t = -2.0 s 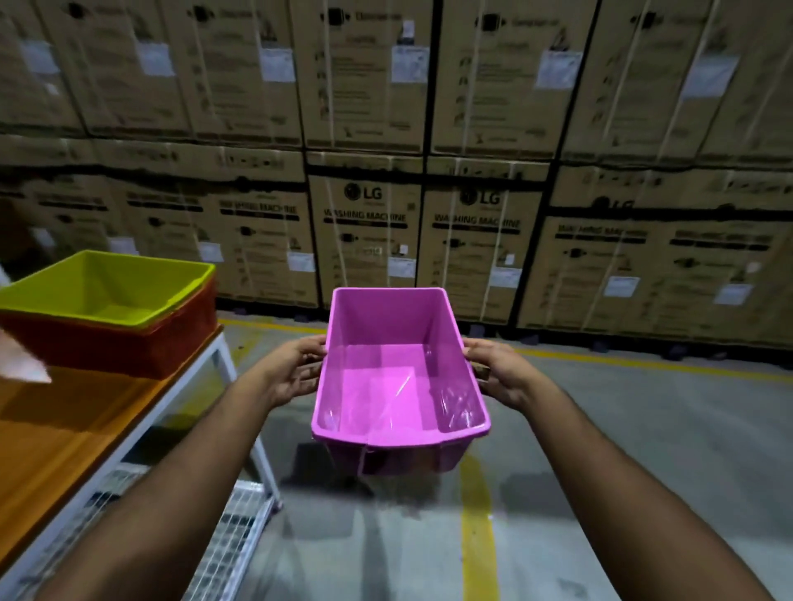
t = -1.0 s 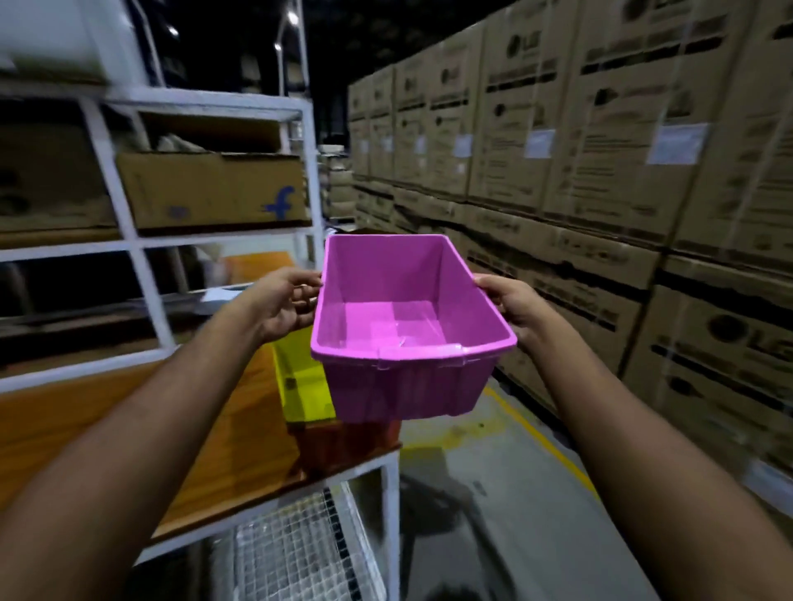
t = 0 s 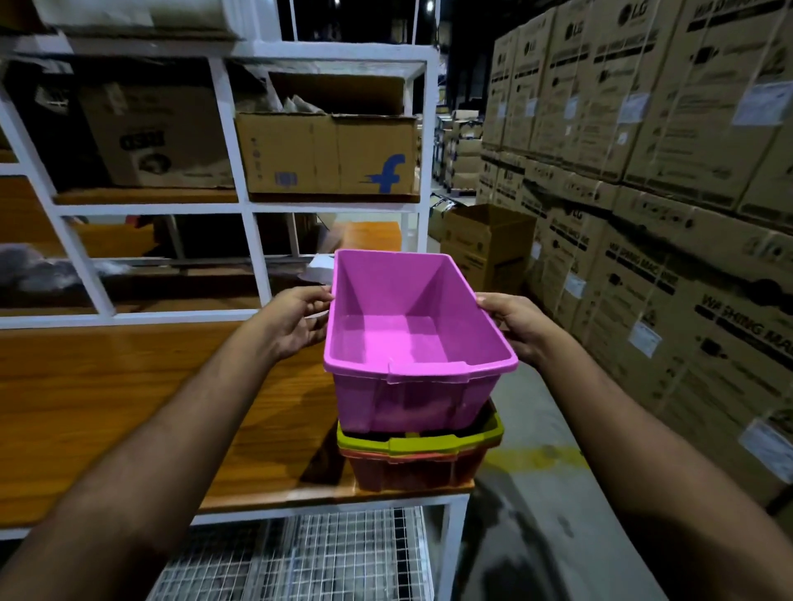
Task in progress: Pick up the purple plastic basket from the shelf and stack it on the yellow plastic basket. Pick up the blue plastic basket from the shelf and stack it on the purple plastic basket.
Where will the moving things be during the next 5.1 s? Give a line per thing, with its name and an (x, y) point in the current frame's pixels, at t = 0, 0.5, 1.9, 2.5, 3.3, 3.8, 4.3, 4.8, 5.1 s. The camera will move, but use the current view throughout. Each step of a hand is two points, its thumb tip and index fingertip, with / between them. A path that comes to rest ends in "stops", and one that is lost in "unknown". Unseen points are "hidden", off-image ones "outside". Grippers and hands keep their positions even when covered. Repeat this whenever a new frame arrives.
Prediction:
purple plastic basket: (411, 337) (409, 338) (409, 376) (415, 350) stops
left hand: (331, 300)/(343, 290) (336, 299)/(348, 291) (343, 374)/(349, 369) (217, 435)/(203, 408) outside outside outside outside outside
right hand: (473, 305)/(460, 303) (479, 302)/(467, 300) (475, 357)/(472, 355) (327, 381)/(326, 357) outside outside outside outside outside

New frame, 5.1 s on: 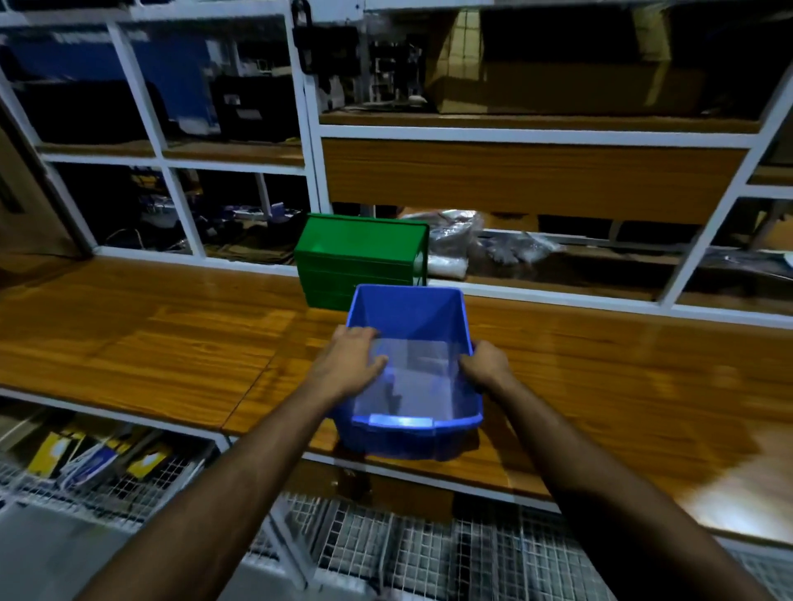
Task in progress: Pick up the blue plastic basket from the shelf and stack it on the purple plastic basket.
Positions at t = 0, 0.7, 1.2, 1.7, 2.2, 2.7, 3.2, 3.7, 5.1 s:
blue plastic basket: (408, 366) (536, 418) outside hidden hidden outside outside outside outside
left hand: (385, 355)/(375, 333) (472, 375)/(495, 364) outside unknown
right hand: (459, 354)/(461, 357) (630, 445)/(631, 431) outside unknown

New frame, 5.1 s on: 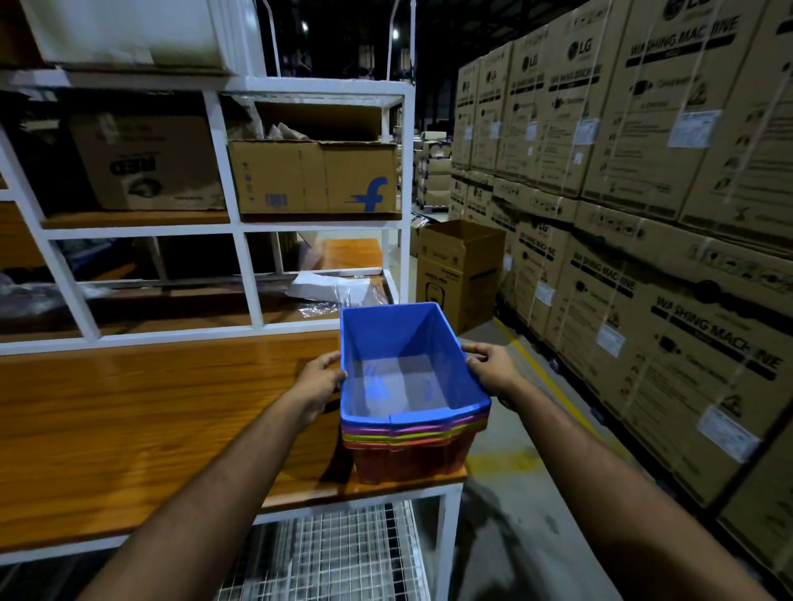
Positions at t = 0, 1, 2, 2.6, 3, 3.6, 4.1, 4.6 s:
blue plastic basket: (404, 367) (409, 365) (409, 367) (378, 371) (380, 371) (381, 369) (379, 370) (379, 364)
left hand: (345, 374)/(344, 353) (348, 375)/(346, 355) (355, 368)/(347, 351) (472, 351)/(449, 345) (479, 359)/(479, 357) (480, 359)/(483, 366) (478, 359)/(476, 366) (456, 352)/(432, 343)
right hand: (471, 361)/(462, 347) (472, 360)/(462, 347) (479, 371)/(464, 379) (461, 415)/(447, 422) (476, 402)/(444, 412) (477, 402)/(444, 413) (471, 403)/(446, 413) (478, 381)/(461, 380)

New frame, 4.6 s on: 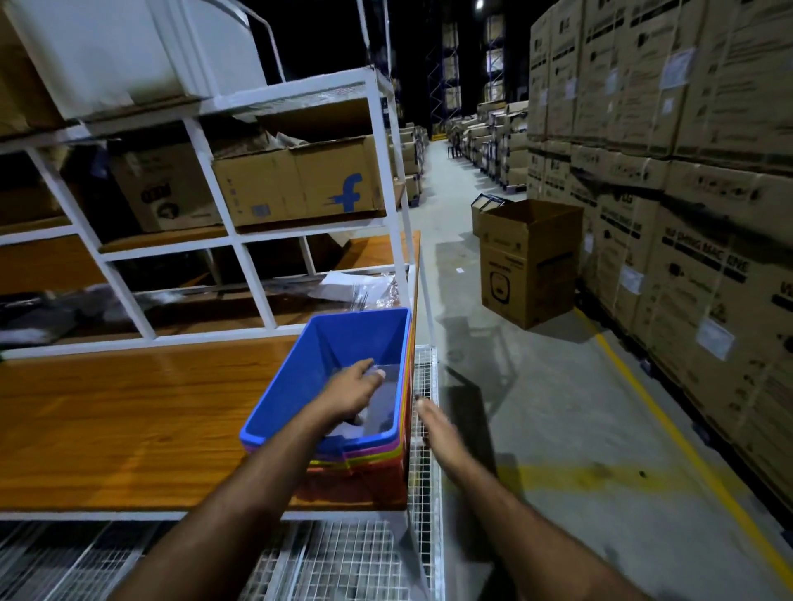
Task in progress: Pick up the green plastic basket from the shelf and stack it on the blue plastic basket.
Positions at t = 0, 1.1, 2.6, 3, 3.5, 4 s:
left hand: (380, 368)/(369, 356) outside outside outside outside outside
right hand: (416, 400)/(410, 396) outside outside outside outside outside

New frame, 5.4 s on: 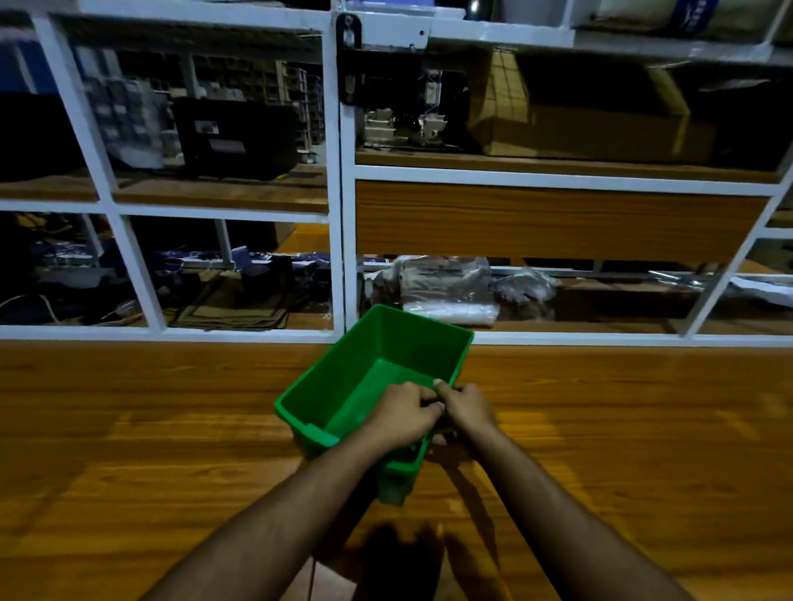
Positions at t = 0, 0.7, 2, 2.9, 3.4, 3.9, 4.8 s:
green plastic basket: (374, 394) (420, 430) hidden hidden outside outside outside
left hand: (439, 405)/(441, 411) (355, 401)/(369, 398) outside outside outside outside outside
right hand: (433, 385)/(434, 406) (494, 410)/(490, 416) unknown

